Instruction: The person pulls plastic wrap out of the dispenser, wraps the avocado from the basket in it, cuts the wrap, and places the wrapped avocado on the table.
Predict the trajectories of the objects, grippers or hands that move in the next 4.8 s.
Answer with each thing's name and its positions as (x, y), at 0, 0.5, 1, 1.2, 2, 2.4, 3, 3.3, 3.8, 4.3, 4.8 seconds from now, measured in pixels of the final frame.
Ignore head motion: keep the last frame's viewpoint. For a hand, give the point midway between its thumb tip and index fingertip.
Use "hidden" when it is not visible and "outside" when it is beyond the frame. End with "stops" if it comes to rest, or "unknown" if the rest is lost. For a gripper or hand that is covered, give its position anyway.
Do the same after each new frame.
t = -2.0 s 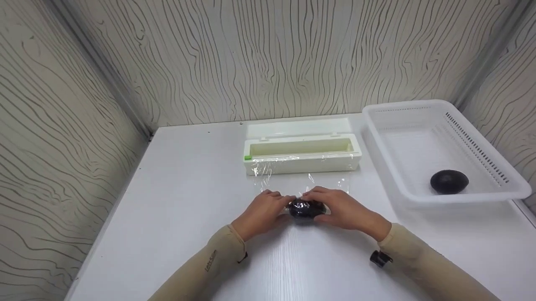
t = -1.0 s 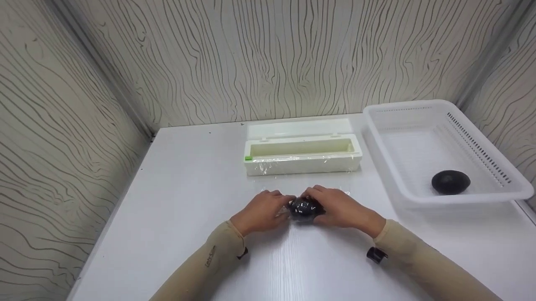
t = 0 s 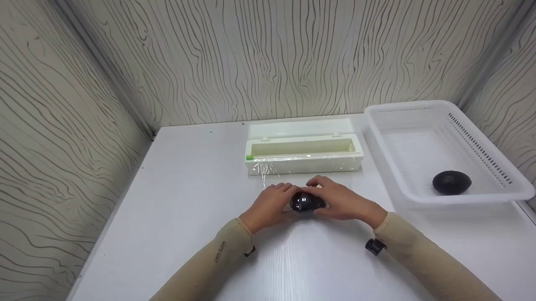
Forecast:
dark avocado: (307, 202) (307, 200) (306, 196) (306, 196) (306, 190) stops
left hand: (307, 210) (307, 208) (307, 203) (308, 205) (307, 196) (308, 198) (306, 192) (307, 190) (306, 193) (306, 194) (302, 196)
right hand: (314, 208) (317, 211) (319, 206) (318, 204) (313, 199) (314, 196) stops

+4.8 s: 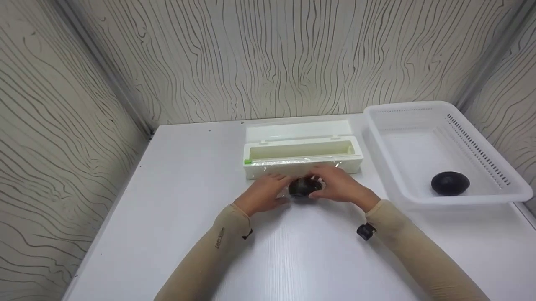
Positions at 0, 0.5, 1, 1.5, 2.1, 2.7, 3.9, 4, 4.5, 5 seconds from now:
left hand: (301, 196) (293, 197) (283, 200) (273, 198) (253, 168) (260, 165) (255, 148) stops

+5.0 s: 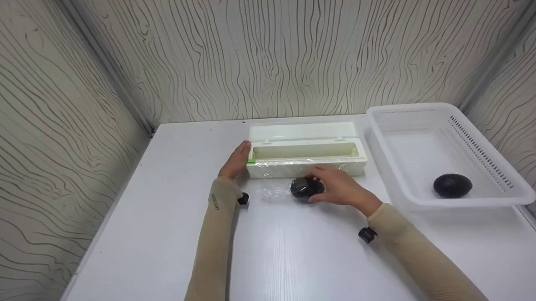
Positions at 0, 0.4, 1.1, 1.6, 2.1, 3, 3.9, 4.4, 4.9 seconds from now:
clear plastic wrap sheet: (299, 179) (299, 179) (297, 180) (286, 188) stops
right hand: (313, 195) (313, 193) (312, 194) (303, 178) (276, 172) (263, 173) (263, 174) (267, 174) (278, 173)

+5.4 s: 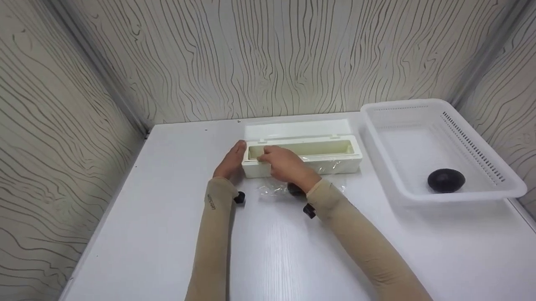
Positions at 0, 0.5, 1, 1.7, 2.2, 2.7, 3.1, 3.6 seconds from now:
right hand: (273, 171) (277, 172) (274, 169) (271, 167) (274, 168) (273, 166) (276, 167) (312, 165)

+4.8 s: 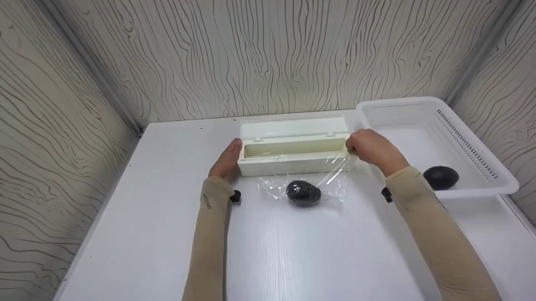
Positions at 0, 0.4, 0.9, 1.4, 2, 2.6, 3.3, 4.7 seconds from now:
left hand: (251, 147) (251, 147) (251, 146) (251, 147) (248, 147) (248, 148) (255, 146) (262, 187)
right hand: (360, 159) (359, 161) (358, 161) (357, 162) (360, 169) (346, 173) (348, 171) (352, 171)

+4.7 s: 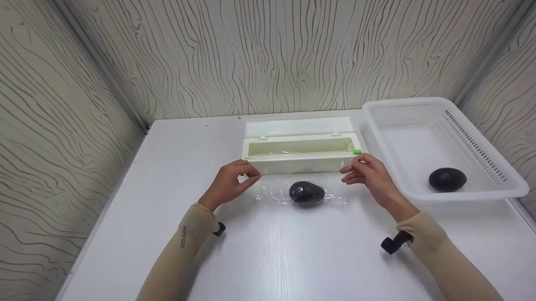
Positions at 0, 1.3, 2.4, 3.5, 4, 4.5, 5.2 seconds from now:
dark avocado: (307, 193) (308, 209) (306, 206) (306, 193) stops
clear plastic wrap sheet: (303, 185) (306, 208) (306, 208) (314, 197) (316, 197) (316, 197) (318, 205)
left hand: (266, 185) (268, 221) (296, 213) (306, 196) (308, 198) (306, 201) (304, 202)
right hand: (357, 171) (353, 214) (316, 214) (318, 200) (321, 200) (324, 192) (332, 190)

